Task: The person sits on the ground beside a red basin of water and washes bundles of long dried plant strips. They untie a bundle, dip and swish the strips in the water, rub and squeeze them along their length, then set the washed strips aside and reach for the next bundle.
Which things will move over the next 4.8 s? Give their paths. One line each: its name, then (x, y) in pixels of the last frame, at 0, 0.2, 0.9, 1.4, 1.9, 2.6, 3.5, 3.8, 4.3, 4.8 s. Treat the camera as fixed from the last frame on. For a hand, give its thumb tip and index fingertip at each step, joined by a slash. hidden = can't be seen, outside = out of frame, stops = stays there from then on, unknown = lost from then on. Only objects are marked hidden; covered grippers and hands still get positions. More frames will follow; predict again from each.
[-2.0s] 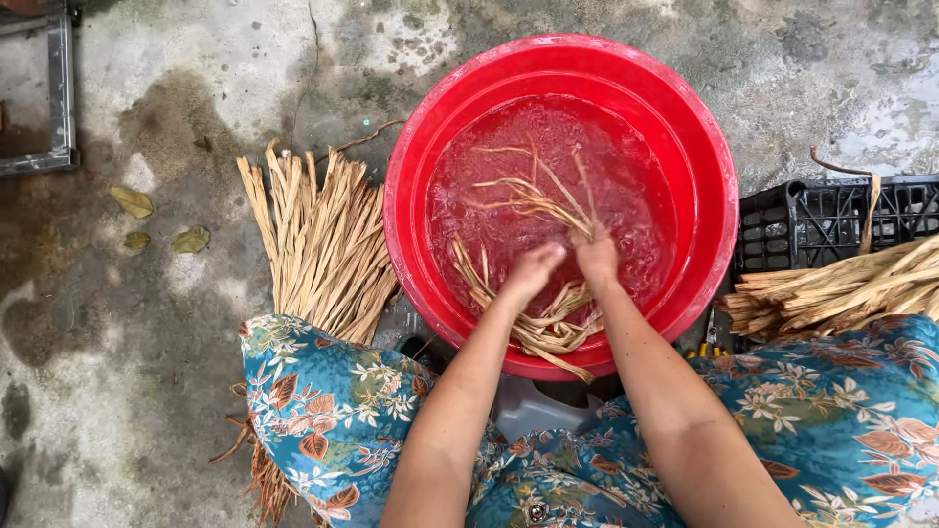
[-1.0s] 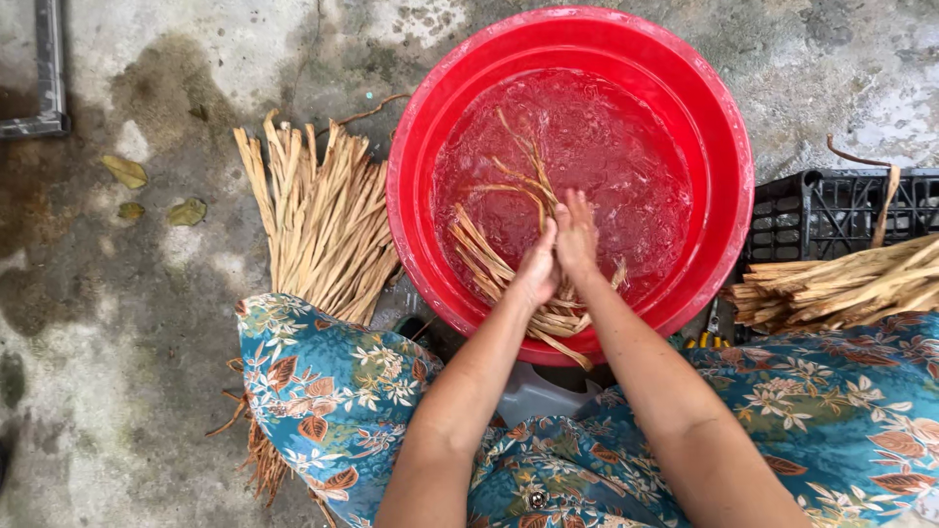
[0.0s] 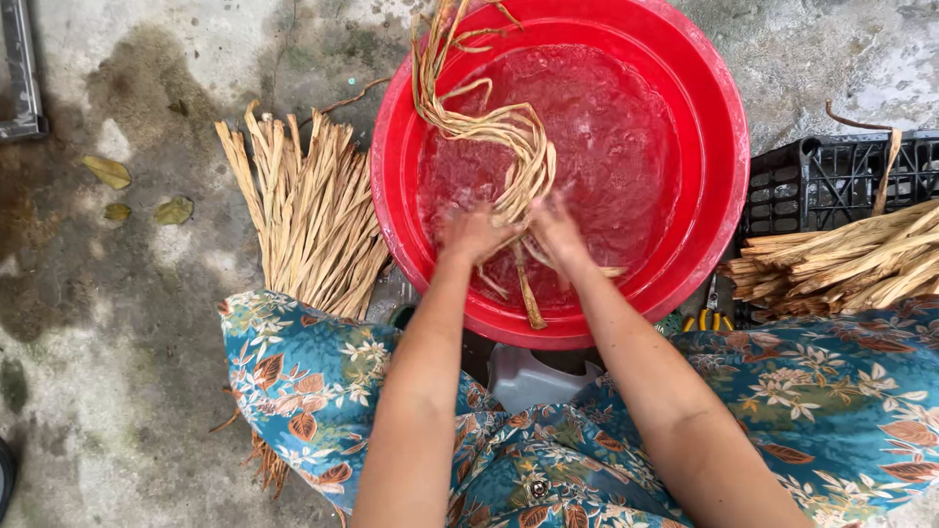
bundle of long tan plant strips: (525, 154) (516, 152) (527, 147) (530, 137) (554, 129) (546, 127) (546, 126) (547, 134) (543, 127) (546, 120)
left hand: (524, 230)/(488, 205) (524, 202)/(522, 216) (531, 192)/(554, 199) (528, 199)/(516, 196) (531, 220)/(532, 225) (534, 201)/(534, 195) (529, 240)/(529, 240) (534, 275)/(536, 272) (527, 237)/(527, 241) (524, 245)/(514, 225)
right hand: (531, 198)/(553, 190) (526, 212)/(524, 205) (558, 190)/(534, 198) (578, 176)/(582, 181) (571, 202)/(572, 196) (560, 195)/(558, 188) (539, 243)/(540, 237) (534, 255)/(533, 251) (541, 260)/(540, 255) (539, 230)/(539, 229)

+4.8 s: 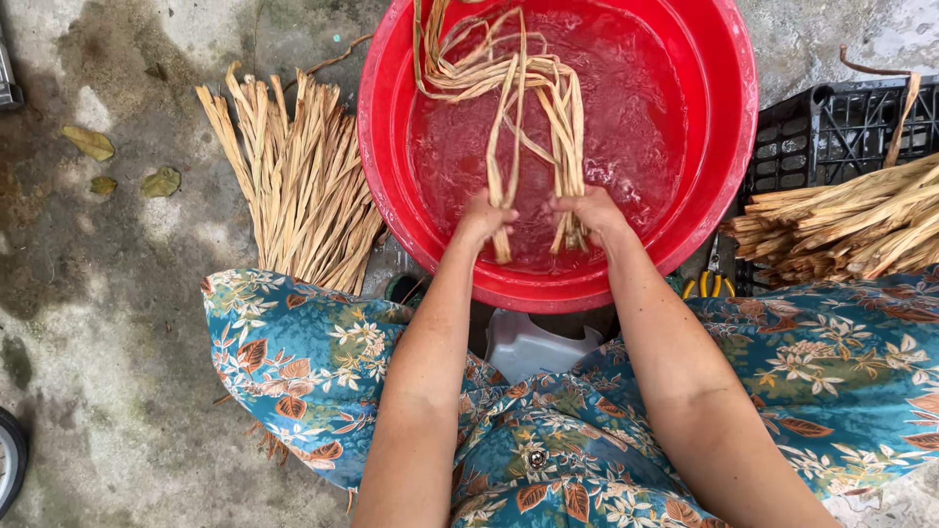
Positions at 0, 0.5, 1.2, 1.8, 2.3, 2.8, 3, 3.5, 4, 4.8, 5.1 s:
bundle of long tan plant strips: (543, 76) (543, 83) (567, 66) (526, 122) (764, 37) outside outside outside hidden hidden hidden
left hand: (521, 211)/(511, 191) (515, 185)/(525, 185) (518, 185)/(514, 187) (544, 144)/(543, 140) (496, 111)/(500, 110) (481, 125)/(483, 119) (478, 128)/(482, 122) (480, 130)/(482, 122) (343, 84)/(341, 68) (363, 278)/(316, 239) (332, 272)/(309, 240)
right hand: (536, 195)/(537, 194) (526, 215)/(527, 217) (528, 200)/(537, 197) (589, 238)/(605, 229) outside outside (923, 197)/outside (858, 225)/(885, 268) (750, 109)/(771, 78) (724, 157)/(719, 119) (711, 159)/(700, 119)

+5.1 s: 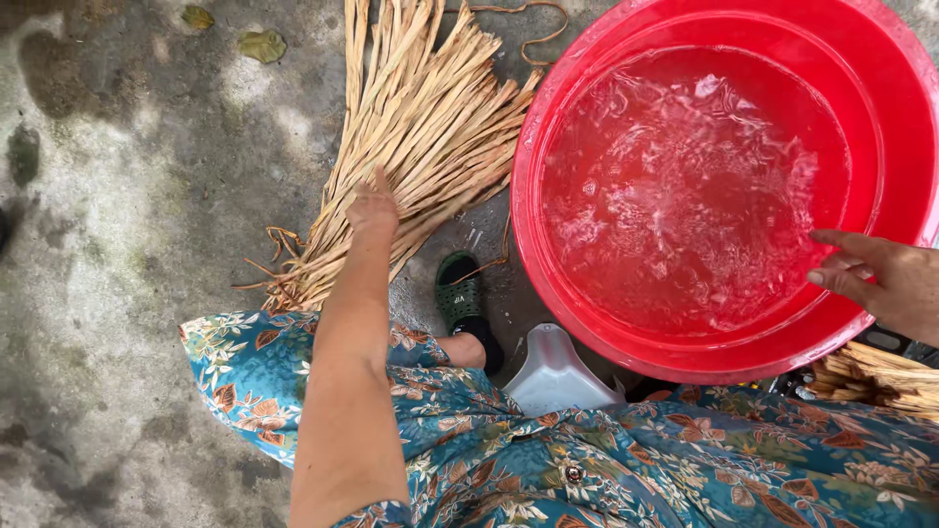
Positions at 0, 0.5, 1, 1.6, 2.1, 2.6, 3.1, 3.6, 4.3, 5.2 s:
bundle of long tan plant strips: hidden (370, 118) (365, 45) (494, 100) (814, 79) (678, 111) (659, 84) (648, 101) (653, 117) (677, 135)
left hand: (381, 207)/(372, 166) (339, 146)/(336, 125) (364, 70)/(358, 50) (430, 161)/(447, 93) (340, 104)/(316, 43) (622, 224)/(595, 179) (622, 175)/(646, 197) (575, 188)/(620, 180) (623, 204)/(626, 198) (637, 199)/(643, 206)
right hand: (812, 279)/(816, 237) (789, 267)/(793, 218) (732, 241)/(776, 137) (636, 92)/(655, 80) (775, 121)/(795, 103) (634, 210)/(649, 198) (617, 190)/(622, 183) (604, 201)/(628, 181) (641, 203)/(639, 203) (643, 208)/(631, 204)

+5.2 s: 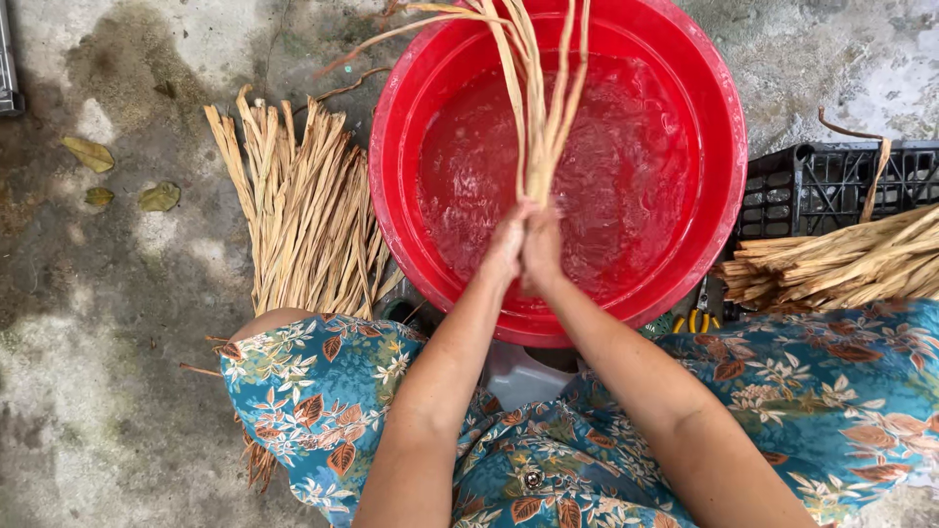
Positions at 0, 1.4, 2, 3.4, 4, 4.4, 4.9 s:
bundle of long tan plant strips: (540, 132) (521, 149) (519, 171) (541, 190) (540, 205) (546, 228) (588, 265)
left hand: (532, 198)/(546, 200) (534, 197)/(558, 203) (518, 198)/(544, 204) (535, 199)/(554, 197) (522, 194)/(551, 200) (541, 204)/(553, 209) (595, 261)/(596, 253)
right hand: (541, 203)/(534, 203) (553, 186)/(570, 169) (527, 207)/(528, 194) (553, 185)/(554, 173) (540, 193)/(549, 175) (546, 198)/(558, 202) (573, 191)/(573, 195)

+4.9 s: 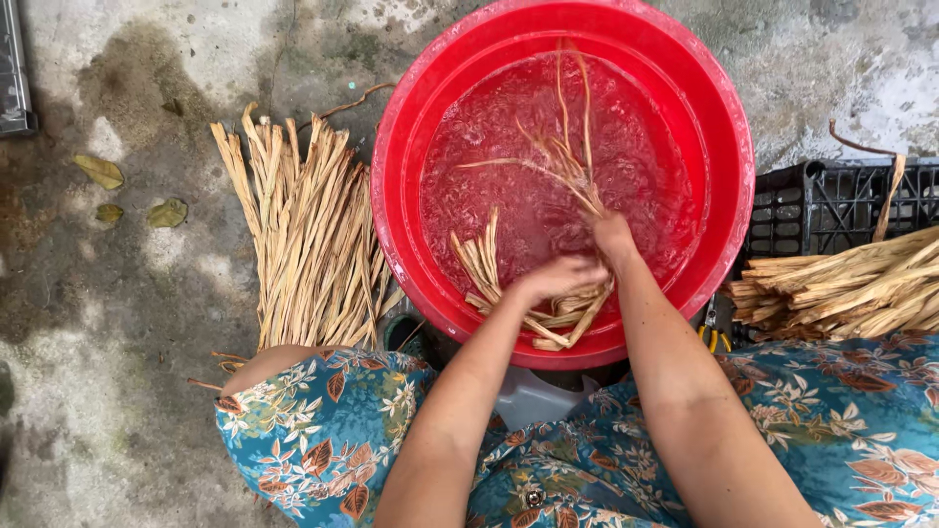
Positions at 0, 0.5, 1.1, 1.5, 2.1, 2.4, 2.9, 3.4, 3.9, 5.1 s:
bundle of long tan plant strips: (594, 271) (547, 276) (568, 279) (563, 303) (550, 184) (554, 171) (527, 138) (506, 134) (521, 161) (492, 140)
left hand: (602, 268)/(602, 260) (526, 195)/(554, 185) (563, 217)/(567, 219) (586, 245)/(582, 248) (494, 28)/(488, 15) (519, 239)/(488, 187) (506, 202)/(535, 206) (496, 198)/(519, 202) (516, 206)/(514, 211) (499, 199)/(522, 196)
right hand: (578, 198)/(578, 201) (529, 191)/(553, 158) (574, 190)/(579, 185) (536, 221)/(548, 228) (693, 105)/(643, 108) (583, 177)/(580, 189) (508, 207)/(514, 205) (506, 213)/(513, 190) (550, 198)/(542, 205) (502, 213)/(504, 209)

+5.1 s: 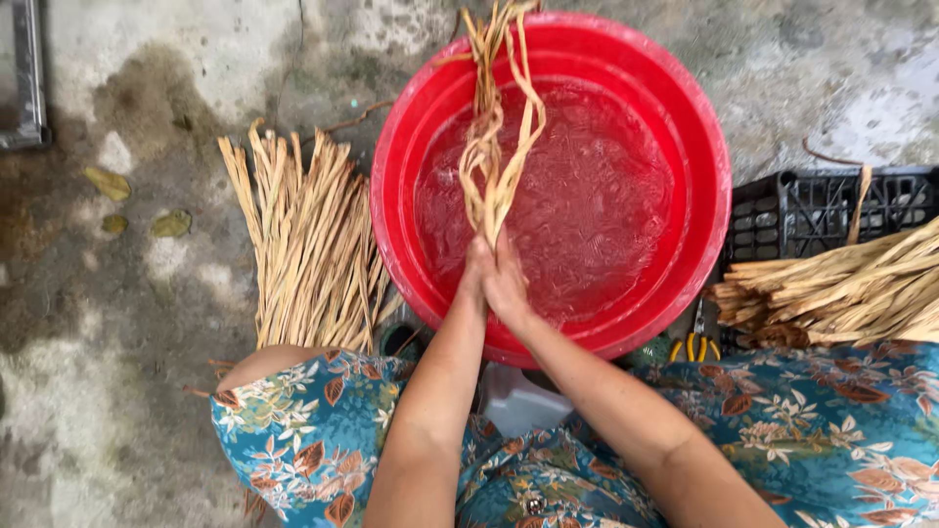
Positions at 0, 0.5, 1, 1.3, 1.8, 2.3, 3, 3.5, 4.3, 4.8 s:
bundle of long tan plant strips: (493, 161) (500, 153) (498, 152) (516, 159) (512, 174) (513, 174) (504, 176) (555, 190) (497, 192) (501, 192)
left hand: (499, 218)/(521, 216) (494, 193)/(517, 198) (492, 195)/(522, 205) (531, 217)/(529, 223) (521, 222)/(551, 229) (526, 213)/(543, 217) (535, 246)/(532, 256) (579, 291)/(575, 278) (499, 202)/(526, 196) (507, 208)/(532, 204)
right hand: (501, 232)/(504, 228) (506, 223)/(505, 219) (501, 227)/(505, 217) (559, 217)/(562, 235) (543, 220)/(555, 211) (534, 222)/(544, 209) (528, 278)/(524, 282) (558, 220)/(567, 221) (507, 231)/(515, 206) (516, 227)/(524, 197)

